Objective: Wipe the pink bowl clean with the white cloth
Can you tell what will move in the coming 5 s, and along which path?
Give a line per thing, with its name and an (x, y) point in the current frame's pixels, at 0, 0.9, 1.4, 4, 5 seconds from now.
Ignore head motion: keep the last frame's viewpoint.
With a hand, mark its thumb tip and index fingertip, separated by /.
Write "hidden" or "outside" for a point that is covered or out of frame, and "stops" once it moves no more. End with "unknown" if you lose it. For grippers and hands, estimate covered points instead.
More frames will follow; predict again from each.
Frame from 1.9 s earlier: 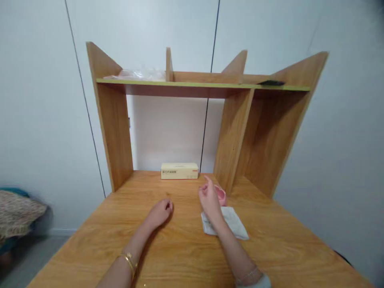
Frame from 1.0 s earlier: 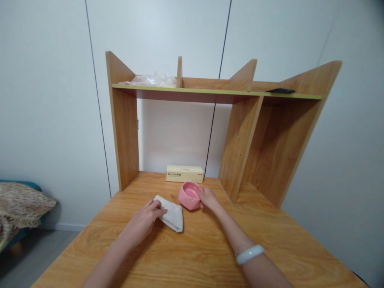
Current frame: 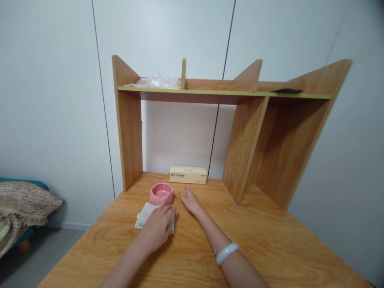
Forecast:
pink faceted bowl: (161, 195) (161, 195) (161, 195) (162, 196) (192, 198)
white cloth: (154, 218) (154, 218) (154, 218) (209, 216) (199, 210)
left hand: (166, 228)/(176, 212) (192, 223)/(193, 211) (192, 223)/(193, 210) (160, 192)/(158, 191) (194, 206)/(183, 186)
right hand: (180, 195)/(183, 188) (196, 210)/(195, 202) (196, 211)/(193, 203) (204, 218)/(205, 214) (202, 200)/(198, 195)

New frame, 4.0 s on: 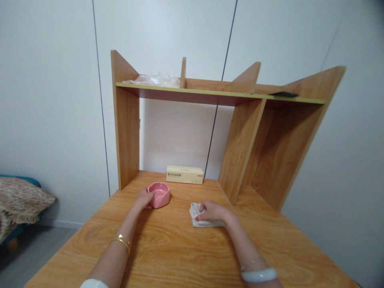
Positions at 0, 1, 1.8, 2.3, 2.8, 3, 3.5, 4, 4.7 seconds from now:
pink faceted bowl: (158, 195) (188, 197) (191, 195) (189, 201) (188, 200) (190, 203) (189, 198) (194, 195) (192, 195)
white cloth: (205, 216) (195, 210) (196, 210) stops
left hand: (157, 191)/(154, 190) (190, 206)/(179, 186) (192, 207)/(179, 185) (186, 208)/(182, 185) (185, 208)/(181, 187) (187, 211)/(184, 187) (186, 207)/(180, 186) (190, 205)/(178, 185) (192, 207)/(181, 186)
right hand: (200, 218)/(201, 214) (198, 200)/(194, 195) (199, 196)/(201, 188) (197, 200)/(203, 188) (198, 198)/(207, 185) (199, 201)/(205, 187) (198, 198)/(206, 186) (201, 195)/(204, 186) (201, 196)/(204, 185)

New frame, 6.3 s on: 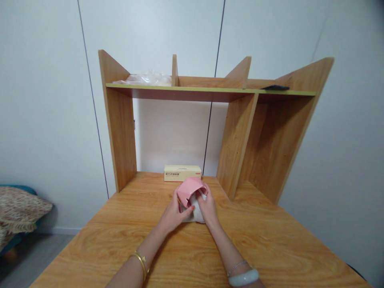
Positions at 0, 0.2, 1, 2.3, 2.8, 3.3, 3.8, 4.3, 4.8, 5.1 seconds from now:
pink faceted bowl: (191, 192) (188, 193) (188, 199) (178, 191) (201, 187) (209, 199) stops
white cloth: (196, 210) (194, 211) (195, 211) (206, 230) (206, 230) (206, 230) (200, 224) (228, 228) (234, 228) (214, 225)
left hand: (192, 207)/(182, 185) (188, 206)/(181, 186) (187, 203)/(179, 184) (173, 190)/(174, 199) (187, 197)/(187, 195) (192, 207)/(192, 215) (193, 207)/(193, 213) (204, 226)/(209, 227) (239, 248)/(246, 239) (193, 215)/(201, 212)
right hand: (198, 191)/(203, 182) (194, 194)/(205, 182) (198, 196)/(202, 184) (195, 202)/(197, 200) (209, 188)/(206, 195) (217, 194)/(217, 197) (202, 235)/(199, 223) (255, 223)/(254, 222) (255, 221)/(258, 221) (224, 208)/(224, 203)

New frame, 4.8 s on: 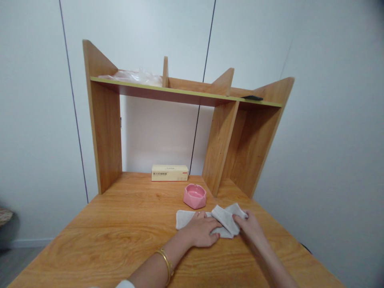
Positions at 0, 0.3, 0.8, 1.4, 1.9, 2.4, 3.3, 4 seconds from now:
white cloth: (216, 222) (198, 220) (199, 220) (207, 220) stops
left hand: (220, 238)/(226, 229) (180, 212)/(187, 209) (162, 206)/(166, 208) (156, 202)/(159, 205) (159, 208)/(161, 212) stops
right hand: (234, 214)/(236, 214) (208, 203)/(208, 199) (194, 230)/(189, 223) (165, 213)/(160, 208) (164, 217)/(161, 211) stops

